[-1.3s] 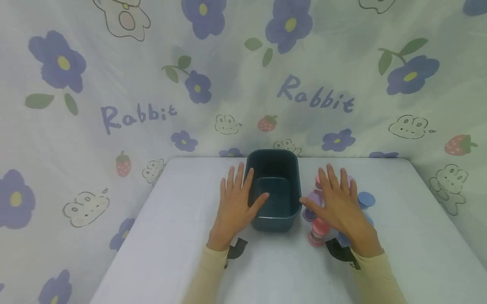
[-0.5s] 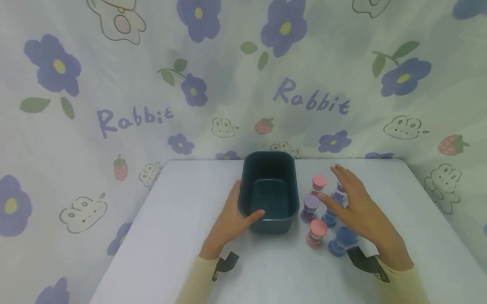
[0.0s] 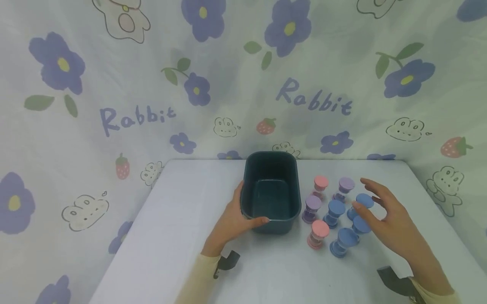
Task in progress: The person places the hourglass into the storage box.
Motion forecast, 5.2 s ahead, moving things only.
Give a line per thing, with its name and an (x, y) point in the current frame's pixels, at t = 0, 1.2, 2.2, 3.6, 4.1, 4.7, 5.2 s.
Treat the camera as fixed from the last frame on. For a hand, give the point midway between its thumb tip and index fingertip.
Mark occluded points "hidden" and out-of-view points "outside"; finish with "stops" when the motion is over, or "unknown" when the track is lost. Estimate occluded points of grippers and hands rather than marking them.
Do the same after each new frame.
blue hourglass: (358, 230) (358, 230) (366, 224) (340, 178) (315, 168) (288, 161) (273, 159)
right hand: (351, 193) (358, 228) (368, 223) (341, 170) (315, 158) (283, 152) (265, 149)

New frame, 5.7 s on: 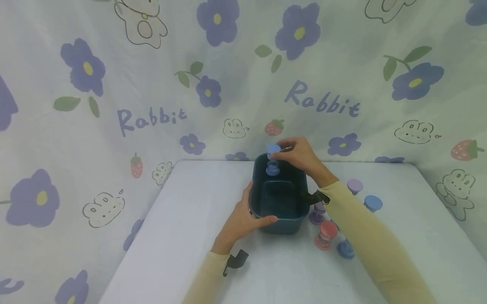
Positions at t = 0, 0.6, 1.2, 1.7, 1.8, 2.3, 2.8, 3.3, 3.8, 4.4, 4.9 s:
blue hourglass: (273, 160) (269, 167) (268, 174) (268, 178) stops
right hand: (266, 151) (262, 159) (261, 167) (261, 172) (261, 172) (262, 169) (287, 154) (351, 169) (362, 185) (362, 198) (363, 207)

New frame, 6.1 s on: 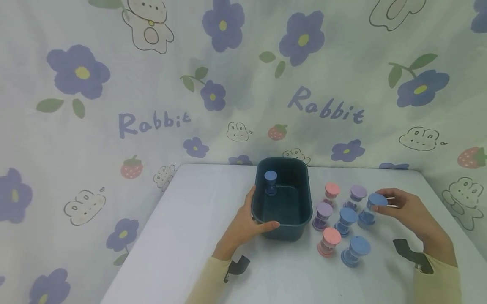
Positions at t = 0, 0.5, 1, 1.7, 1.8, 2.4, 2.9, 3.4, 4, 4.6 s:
blue hourglass: (372, 209) (377, 203) (373, 189) (338, 176) (333, 175) (310, 176) (293, 177) (280, 180) (273, 185) (271, 189)
right hand: (367, 202) (371, 195) (370, 180) (335, 164) (329, 163) (303, 163) (284, 167) (270, 171) (262, 178) (261, 183)

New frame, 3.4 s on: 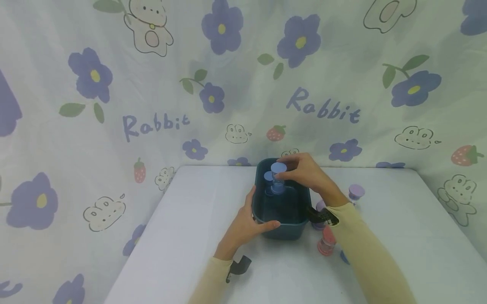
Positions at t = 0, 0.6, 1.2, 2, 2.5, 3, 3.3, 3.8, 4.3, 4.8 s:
blue hourglass: (278, 178) (272, 183) (269, 187) (269, 194) (269, 196) stops
right hand: (269, 169) (261, 177) (260, 182) (260, 188) (260, 190) (260, 191) (260, 192) (268, 180) (304, 175) (340, 181)

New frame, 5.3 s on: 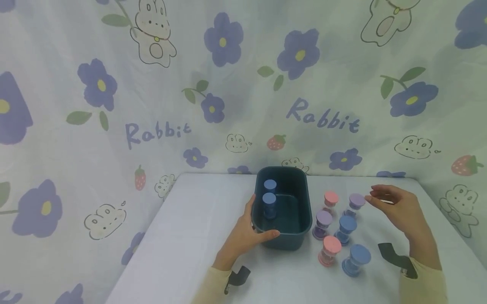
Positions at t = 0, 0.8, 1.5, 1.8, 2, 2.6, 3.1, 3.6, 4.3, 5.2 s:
purple hourglass: (354, 205) (354, 205) (353, 206) (354, 206) (356, 206) (363, 201) (363, 192) (342, 186) (304, 192) (278, 206)
right hand: (362, 194) (354, 200) (349, 203) (350, 202) (353, 201) (361, 195) (361, 184) (340, 178) (298, 183) (271, 202)

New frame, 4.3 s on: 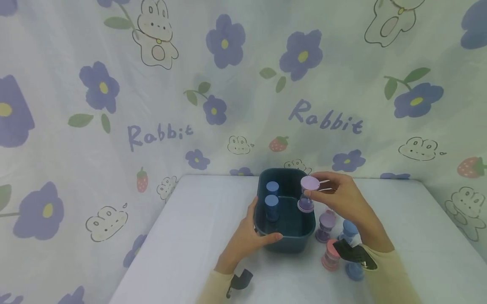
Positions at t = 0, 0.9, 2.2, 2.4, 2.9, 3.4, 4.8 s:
purple hourglass: (307, 194) (281, 208) (273, 220) stops
right hand: (301, 185) (273, 204) (264, 218) (264, 219) (263, 220) (263, 221) (306, 208)

